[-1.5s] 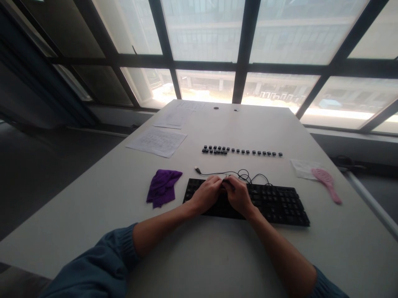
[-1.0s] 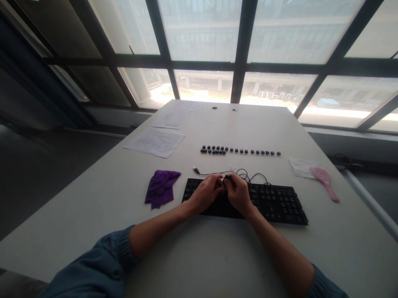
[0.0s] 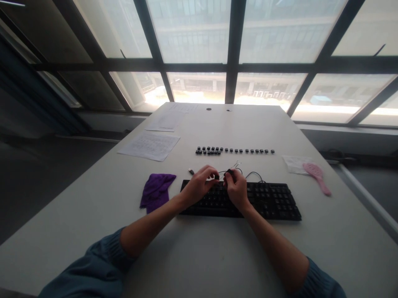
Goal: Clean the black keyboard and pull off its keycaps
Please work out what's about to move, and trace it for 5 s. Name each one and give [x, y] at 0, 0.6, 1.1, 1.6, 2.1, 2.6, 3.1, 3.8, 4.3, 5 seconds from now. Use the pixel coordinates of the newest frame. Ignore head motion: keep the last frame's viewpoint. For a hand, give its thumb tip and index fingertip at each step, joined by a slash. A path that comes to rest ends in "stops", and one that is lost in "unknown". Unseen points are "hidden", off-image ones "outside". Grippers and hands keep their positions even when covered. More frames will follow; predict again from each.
wire keycap puller with black handle: [229, 172] [229, 171] [229, 171] [232, 171] [224, 175] [223, 174] [221, 179] [224, 181] [228, 178] [232, 173]
black keycap: [216, 178] [223, 152] stops
black keycap: hidden hidden hidden hidden hidden hidden hidden hidden [222, 185] [224, 153]
left hand: [218, 179]/[219, 175] [224, 153]/[226, 152] [223, 153]/[226, 151] [217, 162]/[222, 161] [216, 182]/[224, 179] [215, 184]/[223, 183] [214, 185]/[220, 188] [221, 189]/[222, 189] [221, 189]/[225, 184] [225, 156]/[225, 155]
right hand: [226, 173]/[226, 178] [226, 173]/[225, 178] [226, 173]/[225, 178] [229, 172]/[228, 176] [223, 177]/[224, 183] [222, 176]/[223, 181] [221, 181]/[221, 186] [223, 183]/[223, 188] [227, 180]/[226, 184] [230, 175]/[230, 180]

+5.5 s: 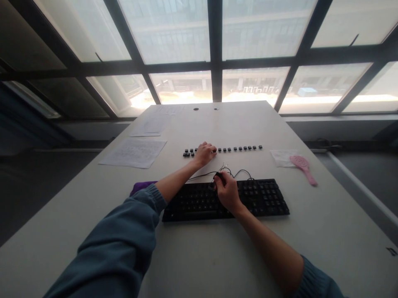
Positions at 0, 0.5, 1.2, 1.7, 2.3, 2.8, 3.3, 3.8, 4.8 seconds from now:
wire keycap puller with black handle: [218, 175] [222, 174] [215, 178] [214, 182] [217, 179] [223, 174] [223, 173] [223, 173] [229, 170]
black keycap: hidden hidden hidden hidden hidden [216, 184] [219, 152] stops
left hand: [215, 154]/[217, 153] [212, 154]/[214, 152] [211, 189]/[215, 186] [214, 191]/[215, 192] [214, 189]/[216, 188] [214, 189]/[217, 187] [219, 153]/[220, 152] [219, 154]/[221, 153] [212, 186]/[218, 180]
right hand: [216, 177]/[216, 183] [219, 176]/[218, 180] [215, 180]/[215, 185] [214, 184]/[213, 189] [216, 181]/[216, 186] [221, 176]/[221, 182] [221, 176]/[220, 180] [220, 176]/[219, 179] [226, 171]/[225, 176]

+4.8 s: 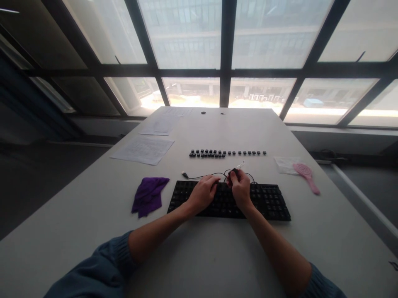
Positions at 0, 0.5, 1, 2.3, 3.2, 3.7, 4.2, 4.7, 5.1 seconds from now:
wire keycap puller with black handle: [234, 171] [226, 176] [223, 178] [228, 179] [233, 175] [233, 175] [240, 172] [231, 175] [229, 180]
black keycap: hidden hidden hidden [222, 184] [224, 153] [227, 154] stops
left hand: [216, 185]/[223, 180] [218, 188]/[224, 184] [221, 191]/[223, 189] [223, 189]/[225, 188] [225, 157]/[226, 155] [228, 156]/[229, 155] [224, 166]/[228, 164] [223, 185]/[229, 185] [226, 190]/[228, 190]
right hand: [231, 172]/[230, 177] [225, 178]/[225, 182] [223, 180]/[224, 185] [227, 180]/[227, 186] [231, 177]/[230, 181] [230, 177]/[229, 181] [237, 173]/[235, 177] [230, 178]/[229, 182] [229, 182]/[228, 186]

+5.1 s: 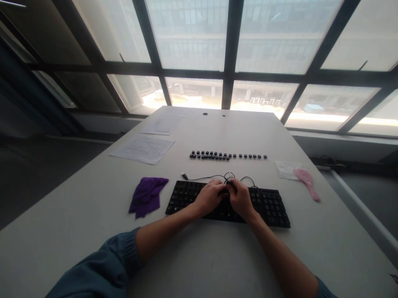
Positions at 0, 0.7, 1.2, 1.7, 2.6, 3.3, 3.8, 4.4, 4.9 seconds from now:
wire keycap puller with black handle: [229, 183] [234, 181] [239, 178] [238, 178] [244, 176] [237, 180] [235, 183] [241, 180] [242, 179]
black keycap: hidden hidden [230, 186] [234, 155] [231, 159] stops
left hand: [226, 193]/[228, 193] [227, 191]/[230, 189] [227, 190]/[231, 188] [235, 156]/[235, 155] [230, 159]/[230, 160] [231, 195]/[233, 189] [231, 193]/[231, 193] [233, 191]/[235, 189] [233, 192]/[237, 186]
right hand: [229, 185]/[228, 189] [232, 182]/[232, 188] [236, 179]/[235, 185] [235, 179]/[234, 184] [241, 177]/[238, 181] [235, 181]/[235, 186] [233, 185]/[233, 189] [239, 181]/[239, 186] [240, 181]/[239, 186]

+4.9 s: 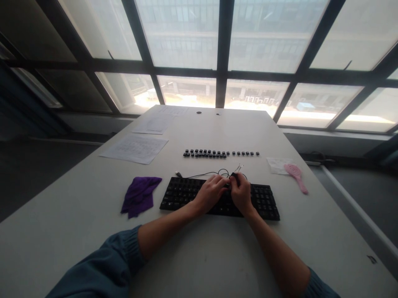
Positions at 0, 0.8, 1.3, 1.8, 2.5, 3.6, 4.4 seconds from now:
wire keycap puller with black handle: [234, 175] [236, 173] [238, 172] [238, 172] [238, 171] [248, 173] [249, 173]
black keycap: hidden [231, 182] [231, 177] [232, 152] [232, 155] [235, 156] [235, 156]
left hand: [226, 188]/[230, 182] [225, 187]/[229, 186] [227, 179]/[228, 177] [230, 152]/[231, 151] [230, 155]/[230, 152] [234, 191]/[235, 187] [234, 189]/[235, 191]
right hand: [232, 177]/[232, 182] [234, 174]/[234, 181] [236, 173]/[235, 179] [235, 172]/[234, 178] [235, 172]/[234, 178] [246, 172]/[244, 178] [246, 172]/[245, 178]

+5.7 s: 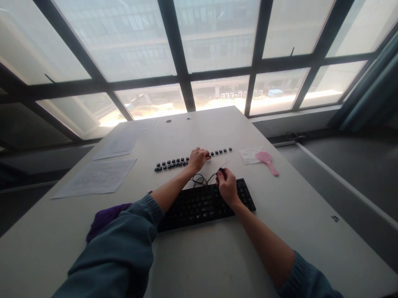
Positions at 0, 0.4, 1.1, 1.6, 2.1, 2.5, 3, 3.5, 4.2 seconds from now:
wire keycap puller with black handle: [221, 171] [222, 170] [216, 177] [218, 177] [216, 178] [214, 181] [218, 178] [224, 173] [218, 177]
left hand: [210, 158]/[210, 157] [209, 158]/[209, 157] [209, 187]/[215, 188] [216, 192]/[216, 189] [209, 188]/[216, 188] [214, 193]/[216, 192] [217, 192]/[217, 188] [208, 182]/[212, 181] [215, 188]/[216, 187]
right hand: [218, 171]/[218, 176] [218, 171]/[218, 176] [215, 179]/[216, 183] [216, 179]/[217, 184] [215, 180]/[217, 184] [213, 184]/[214, 189] [217, 181]/[217, 185] [221, 175]/[222, 180] [216, 180]/[217, 184]

